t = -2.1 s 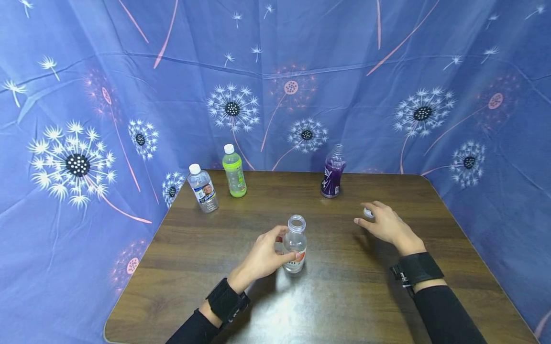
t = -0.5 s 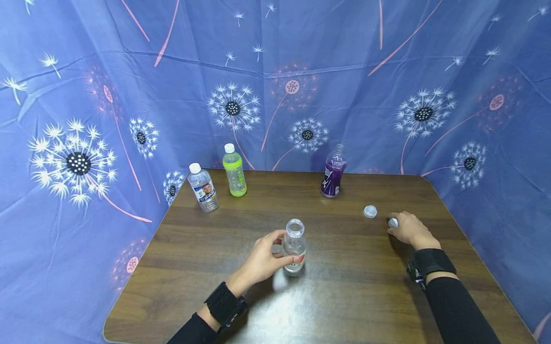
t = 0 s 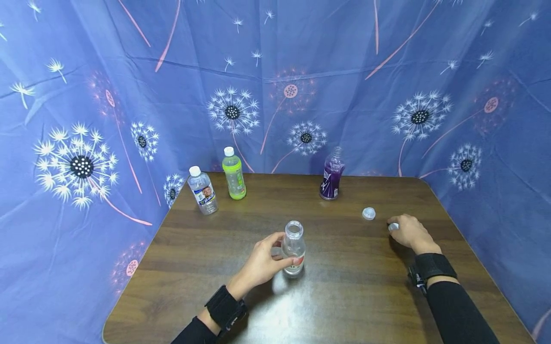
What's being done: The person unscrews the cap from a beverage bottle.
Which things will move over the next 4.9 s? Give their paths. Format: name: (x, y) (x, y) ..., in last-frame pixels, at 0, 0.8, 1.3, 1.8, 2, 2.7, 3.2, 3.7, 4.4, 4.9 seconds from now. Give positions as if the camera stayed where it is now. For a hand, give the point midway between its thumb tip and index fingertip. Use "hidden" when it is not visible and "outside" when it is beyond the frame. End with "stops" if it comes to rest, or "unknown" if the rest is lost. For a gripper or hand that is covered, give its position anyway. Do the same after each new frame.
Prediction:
white bottle cap: (393, 226) (369, 214) (353, 211) (337, 209) (328, 209) (303, 218) (296, 226) stops
right hand: (394, 227) (368, 216) (353, 213) (336, 211) (326, 212) (301, 222) (293, 231) stops

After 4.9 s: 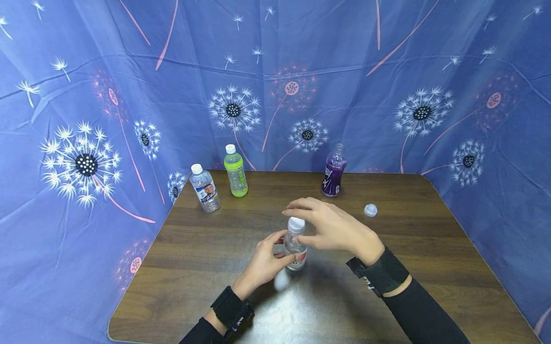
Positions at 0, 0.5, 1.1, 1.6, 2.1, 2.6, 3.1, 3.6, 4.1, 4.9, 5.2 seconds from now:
clear bottle with white and orange label: (296, 248) (296, 248) (295, 247) (295, 247) (295, 248) (294, 247) (294, 246) (293, 247) (292, 245) (254, 221) (233, 217)
white bottle cap: (296, 224) (296, 227) (295, 223) (295, 226) (296, 227) (294, 224) (293, 224) (294, 223) (292, 222) (247, 198) (224, 194)
left hand: (298, 245) (297, 245) (298, 245) (297, 244) (297, 244) (296, 243) (296, 242) (296, 243) (294, 241) (252, 219) (230, 214)
right hand: (290, 228) (295, 230) (291, 229) (294, 232) (297, 234) (290, 232) (290, 230) (288, 229) (293, 219) (325, 214) (334, 216)

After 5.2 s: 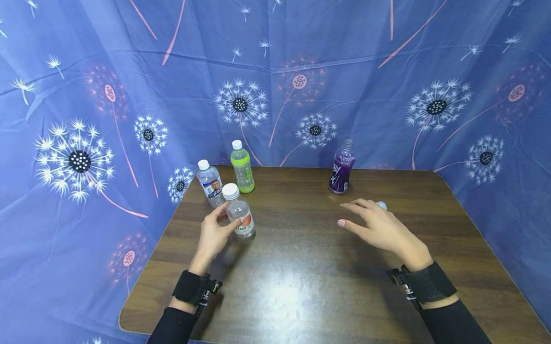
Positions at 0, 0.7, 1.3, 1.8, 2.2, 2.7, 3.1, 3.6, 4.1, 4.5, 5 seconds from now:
clear bottle with white and orange label: (239, 215) (212, 209) (200, 204) (196, 203) stops
white bottle cap: (230, 191) (201, 187) (188, 183) (184, 182) stops
left hand: (236, 211) (208, 206) (195, 202) (191, 200) (190, 200) (186, 202) (186, 208) (213, 205) (249, 195) (284, 185) (318, 181)
right hand: (344, 215) (352, 219) (356, 222) (356, 223) (356, 224) (362, 225) (366, 226) (373, 229) (379, 233) (381, 235) (385, 238)

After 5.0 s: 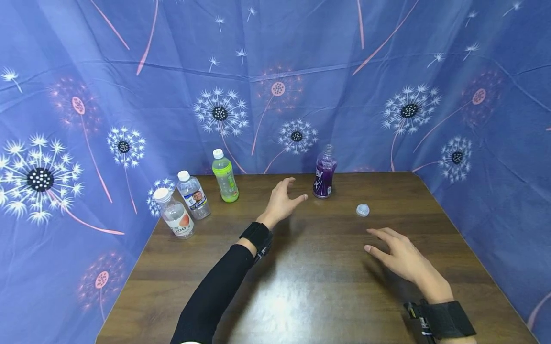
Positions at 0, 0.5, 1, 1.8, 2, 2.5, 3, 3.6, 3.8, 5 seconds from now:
purple bottle: (325, 173) (325, 173) (326, 173) (325, 174) (323, 175) (317, 178) (314, 186) (303, 202) (299, 209) (282, 251)
left hand: (302, 187) (321, 175) (326, 164) (329, 160) (327, 160) (322, 163) (320, 172) (308, 188) (304, 194) (288, 238)
right hand: (370, 240) (373, 244) (375, 248) (373, 252) (374, 247) (371, 239) (362, 230) (353, 226) (351, 225) (360, 209)

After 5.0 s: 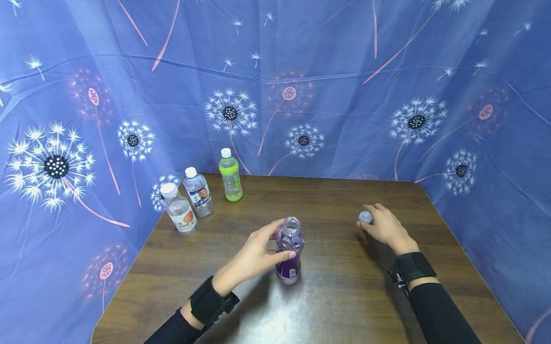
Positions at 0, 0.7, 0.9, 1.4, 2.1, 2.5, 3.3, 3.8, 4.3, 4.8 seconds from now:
translucent bottle cap: (365, 217) (361, 216) (361, 217) (363, 218) (364, 215) (358, 209) (330, 213) (311, 219) (296, 227) (295, 230)
right hand: (364, 215) (361, 215) (361, 217) (365, 217) (363, 214) (356, 208) (327, 214) (308, 220) (292, 232) (290, 235)

